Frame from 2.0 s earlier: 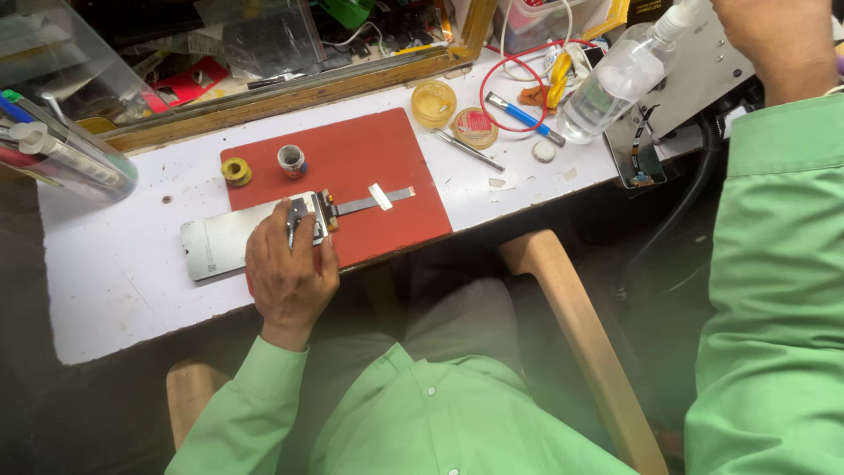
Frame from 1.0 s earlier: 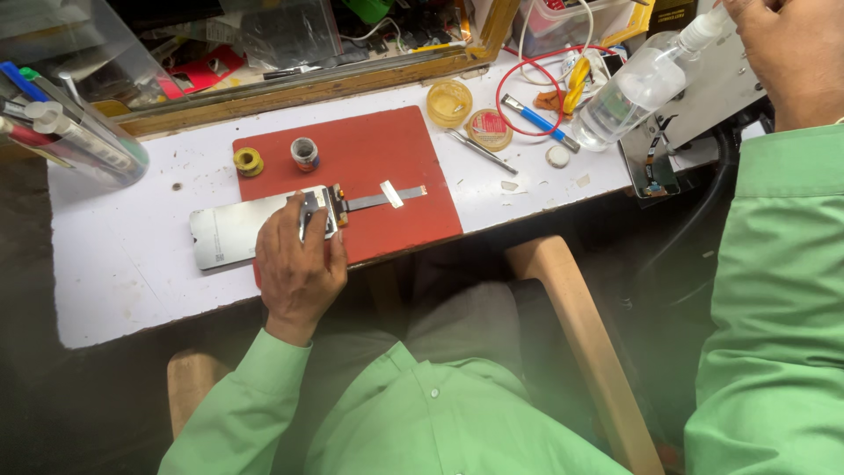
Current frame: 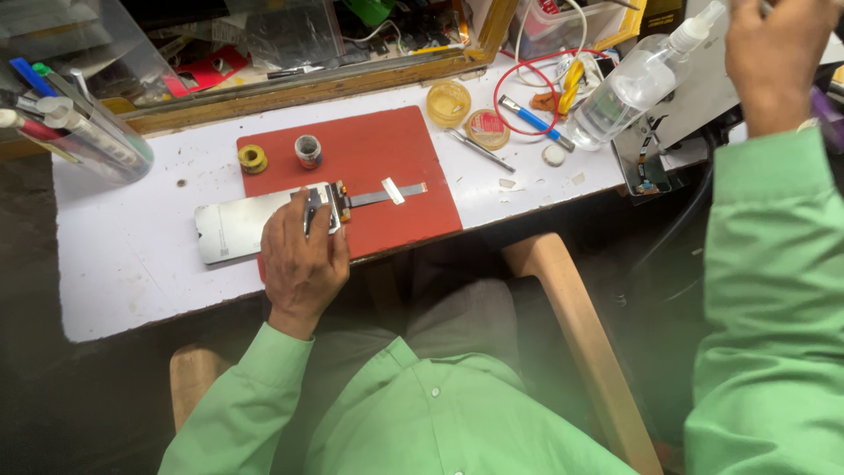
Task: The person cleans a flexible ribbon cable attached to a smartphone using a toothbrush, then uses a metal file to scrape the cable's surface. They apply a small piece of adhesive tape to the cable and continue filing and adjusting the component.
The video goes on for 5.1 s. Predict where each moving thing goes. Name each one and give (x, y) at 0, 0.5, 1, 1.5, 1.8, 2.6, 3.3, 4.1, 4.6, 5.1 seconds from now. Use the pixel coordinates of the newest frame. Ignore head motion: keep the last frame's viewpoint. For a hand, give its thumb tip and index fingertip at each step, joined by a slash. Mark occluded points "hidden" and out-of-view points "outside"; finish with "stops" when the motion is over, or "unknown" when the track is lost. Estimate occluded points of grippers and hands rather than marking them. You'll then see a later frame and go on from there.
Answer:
purple and white toothbrush: hidden (486, 349) (488, 253) (442, 194) (451, 225) (440, 226) (444, 208) (433, 209) (424, 219) (441, 197)
left hand: (341, 232)/(326, 205) (370, 241)/(354, 211) (430, 238)/(410, 191) (436, 240)/(413, 190) (437, 240)/(414, 189) (435, 241)/(413, 187) (435, 242)/(412, 189) (434, 242)/(412, 187) (430, 246)/(398, 175) (435, 247)/(411, 191)

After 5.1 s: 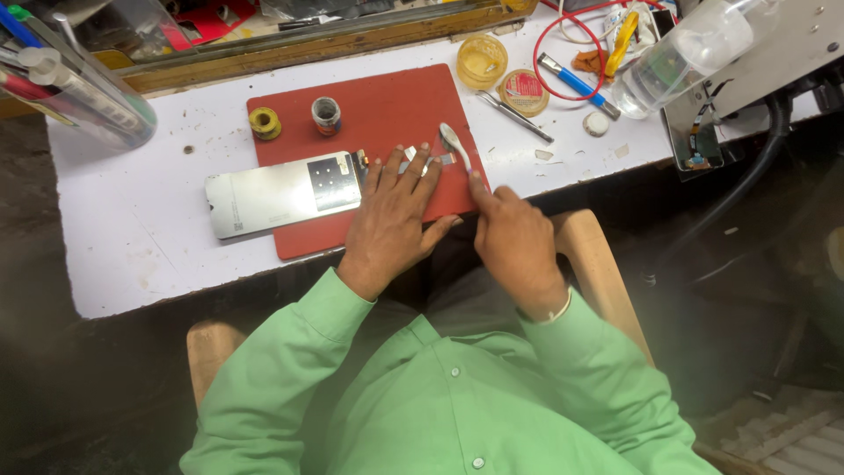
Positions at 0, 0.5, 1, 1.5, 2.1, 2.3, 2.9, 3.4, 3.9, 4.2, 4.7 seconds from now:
purple and white toothbrush: (470, 169) (478, 193) (493, 185) (576, 88) (583, 56) (586, 66) (588, 105) stops
left hand: (457, 221)/(433, 161) (457, 223)/(433, 162) (457, 223)/(434, 163) (457, 225)/(433, 163) (456, 229)/(433, 167) (458, 229)/(434, 168) (443, 211)/(425, 167) (435, 177)/(420, 164) stops
right hand: (485, 211)/(473, 177) (494, 240)/(480, 198) (509, 221)/(498, 190) (580, 119)/(581, 93) (525, 107)/(534, 101) (508, 106)/(524, 98) (507, 105)/(516, 101) (461, 181)/(461, 161) (463, 179)/(465, 169) (468, 177)/(472, 170) (483, 160)/(488, 154)

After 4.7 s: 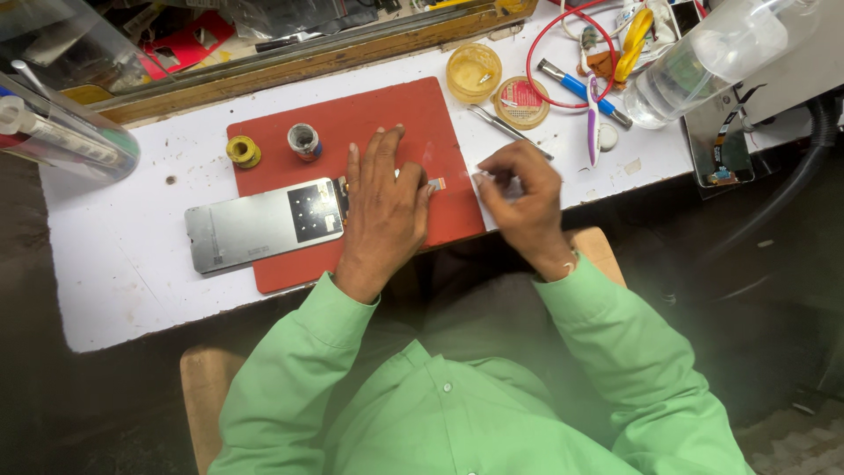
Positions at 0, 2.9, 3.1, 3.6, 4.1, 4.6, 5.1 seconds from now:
flat metal file: hidden hidden (512, 141) (431, 167) (426, 148) stops
right hand: (483, 173)/(488, 167) (812, 105)/(812, 108) (578, 209)/(579, 203) (457, 240)/(478, 207) (438, 229)/(462, 206) (455, 223)/(469, 220) (457, 228)/(471, 236)

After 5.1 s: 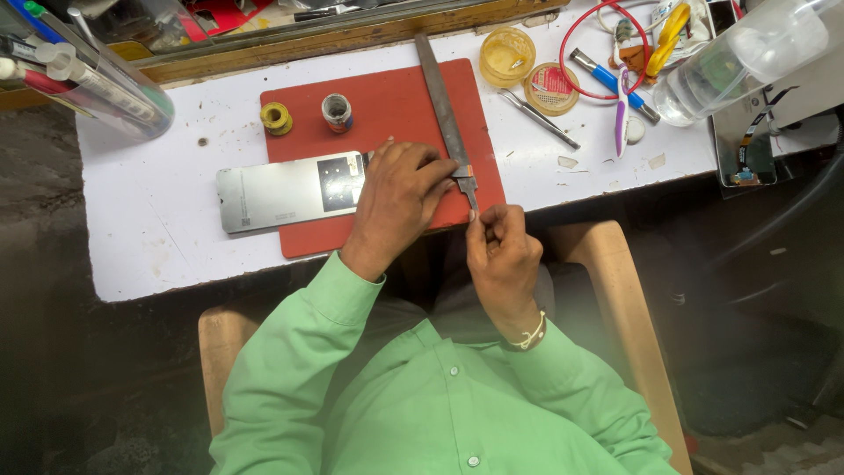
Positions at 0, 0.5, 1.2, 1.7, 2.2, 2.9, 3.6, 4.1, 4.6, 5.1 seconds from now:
small strip of silver tape: hidden hidden hidden (405, 157) (405, 157) (406, 157) (425, 129) (437, 171) stops
left hand: (451, 185)/(452, 166) (460, 184)/(459, 165) (452, 182)/(451, 163) (374, 173)/(378, 158) (397, 155)/(395, 152) (379, 148)/(380, 146) (420, 132)/(427, 112) (436, 160)/(432, 155) (439, 190)/(438, 156) (447, 192)/(443, 166)
right hand: (474, 213)/(488, 222) (477, 218)/(490, 224) (477, 211)/(496, 212) (568, 184)/(580, 188) (548, 166)/(555, 158) (549, 142)/(552, 125) (550, 143)/(549, 128) (548, 143)/(549, 126) (464, 223)/(476, 190) (472, 220)/(479, 203)

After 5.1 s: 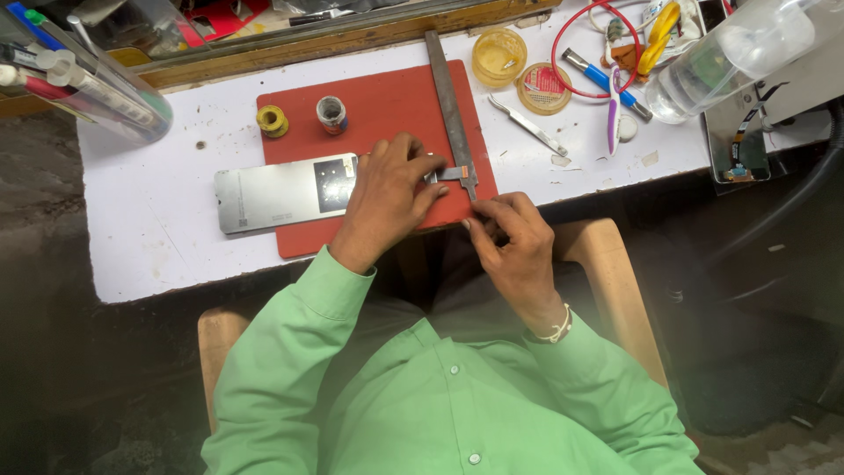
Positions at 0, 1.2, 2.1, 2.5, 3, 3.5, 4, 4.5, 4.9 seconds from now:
flat metal file: (454, 127) (503, 148) (552, 163) (546, 163) (531, 161) (473, 173) (430, 182) (416, 184) (419, 184)
small strip of silver tape: (433, 174) (427, 169) (327, 171) (315, 173) (314, 171) (306, 170) (314, 172) (307, 174) (335, 179)
left hand: (444, 193)/(440, 167) (439, 190)/(424, 154) (358, 213)/(332, 148) (360, 214)/(335, 155) (352, 230)/(329, 160) (354, 223)/(327, 154) (349, 225)/(325, 159) (350, 229)/(318, 152) (405, 195)/(408, 163)
right hand: (468, 220)/(475, 202) (557, 219)/(550, 193) (649, 199)/(631, 183) (645, 192)/(626, 180) (631, 188)/(613, 175) (532, 185)/(514, 175) (486, 178)/(475, 167) (456, 193)/(456, 163) (454, 194)/(457, 165)

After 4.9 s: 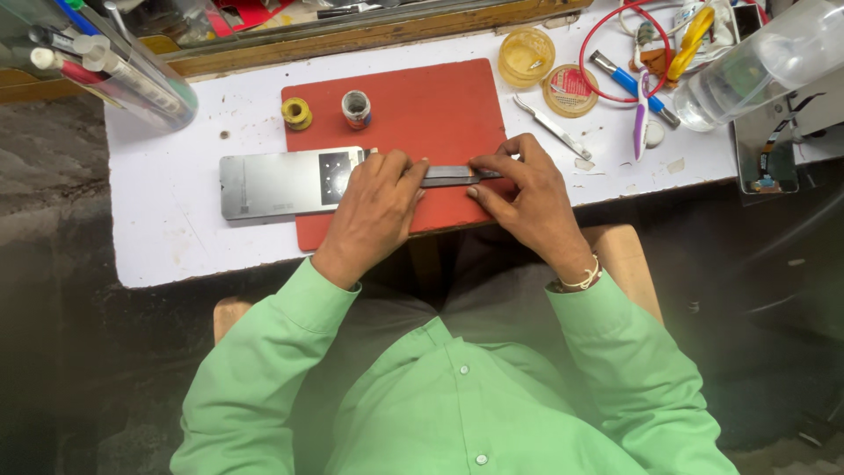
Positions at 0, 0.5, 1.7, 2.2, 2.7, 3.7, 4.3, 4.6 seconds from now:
silver phone display with ribbon cable: (294, 182) (294, 182) (275, 194) (278, 199) stops
flat metal file: (437, 182) (430, 181) (468, 170) (558, 139) (521, 143) (459, 167) (450, 167) (450, 168)
small strip of silver tape: (354, 173) (390, 181) (310, 181) (317, 187) hidden hidden hidden hidden
left hand: (422, 193)/(427, 161) (411, 193)/(405, 145) (350, 231)/(323, 160) (359, 238)/(327, 156) (409, 195)/(403, 168) (445, 197)/(437, 181) stops
right hand: (471, 194)/(476, 164) (469, 186)/(471, 165) (527, 185)/(533, 163) (610, 192)/(616, 169) (562, 212)/(566, 191) (464, 254)/(471, 211) (480, 214)/(472, 186) (473, 213)/(453, 189)

